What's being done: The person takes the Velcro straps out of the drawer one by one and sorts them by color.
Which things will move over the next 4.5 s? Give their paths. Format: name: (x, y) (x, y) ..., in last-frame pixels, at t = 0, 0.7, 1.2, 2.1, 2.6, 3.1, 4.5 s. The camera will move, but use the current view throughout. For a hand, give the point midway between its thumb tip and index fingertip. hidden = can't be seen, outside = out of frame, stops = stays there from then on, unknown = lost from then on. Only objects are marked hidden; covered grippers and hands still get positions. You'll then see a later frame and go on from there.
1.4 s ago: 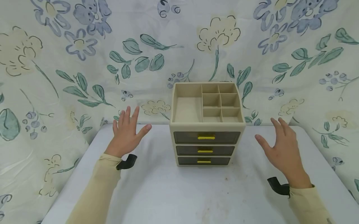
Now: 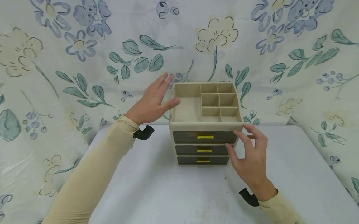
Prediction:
translucent gray drawer with yellow handle: (205, 137) (205, 137) (205, 137) (205, 136) (206, 139) (206, 142) (207, 151)
left hand: (168, 88) (174, 95) (174, 97) (173, 97) (171, 94) stops
right hand: (221, 137) (203, 140) (202, 136) (202, 136) (202, 140) (204, 144) (206, 159)

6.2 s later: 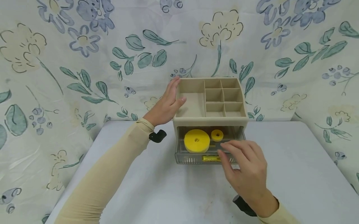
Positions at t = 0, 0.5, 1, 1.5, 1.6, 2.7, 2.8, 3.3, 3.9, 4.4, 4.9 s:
right hand: (211, 147) (204, 139) (194, 134) (189, 140) (188, 141) (188, 143) (188, 144) (187, 143) (186, 144) (187, 143) (191, 141)

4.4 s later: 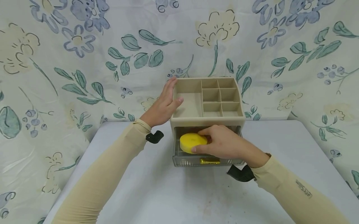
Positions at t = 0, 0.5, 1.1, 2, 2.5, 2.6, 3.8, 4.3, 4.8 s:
large yellow Velcro roll: (193, 143) (196, 142) (203, 141) (217, 137) (225, 133) (227, 133) (253, 129) (259, 126) (263, 125)
right hand: (185, 143) (188, 141) (195, 139) (209, 136) (217, 133) (219, 133) (246, 131) (252, 129) (255, 126)

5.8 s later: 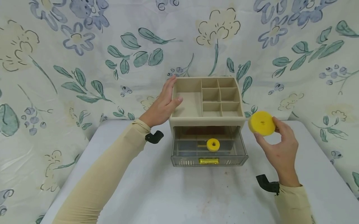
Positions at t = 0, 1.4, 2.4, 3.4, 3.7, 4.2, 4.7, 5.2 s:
large yellow Velcro roll: (262, 124) (260, 131) (253, 137) (252, 139) (252, 140) stops
right hand: (254, 125) (252, 132) (245, 137) (245, 140) (244, 141) stops

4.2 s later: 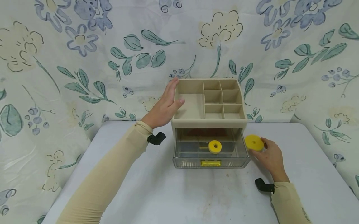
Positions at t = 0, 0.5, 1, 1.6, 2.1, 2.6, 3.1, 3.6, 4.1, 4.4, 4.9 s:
right hand: (246, 144) (246, 145) (246, 146) (247, 144) (249, 140) (251, 135) (251, 131) (253, 129) (250, 131) (241, 130) (227, 133)

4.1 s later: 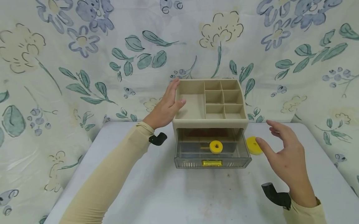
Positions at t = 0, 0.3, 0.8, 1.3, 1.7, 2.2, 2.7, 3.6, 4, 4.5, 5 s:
right hand: (250, 131) (242, 130) (228, 133) (214, 139) (211, 143) (205, 148) (205, 150) (206, 151) (206, 151) (203, 150) (208, 146)

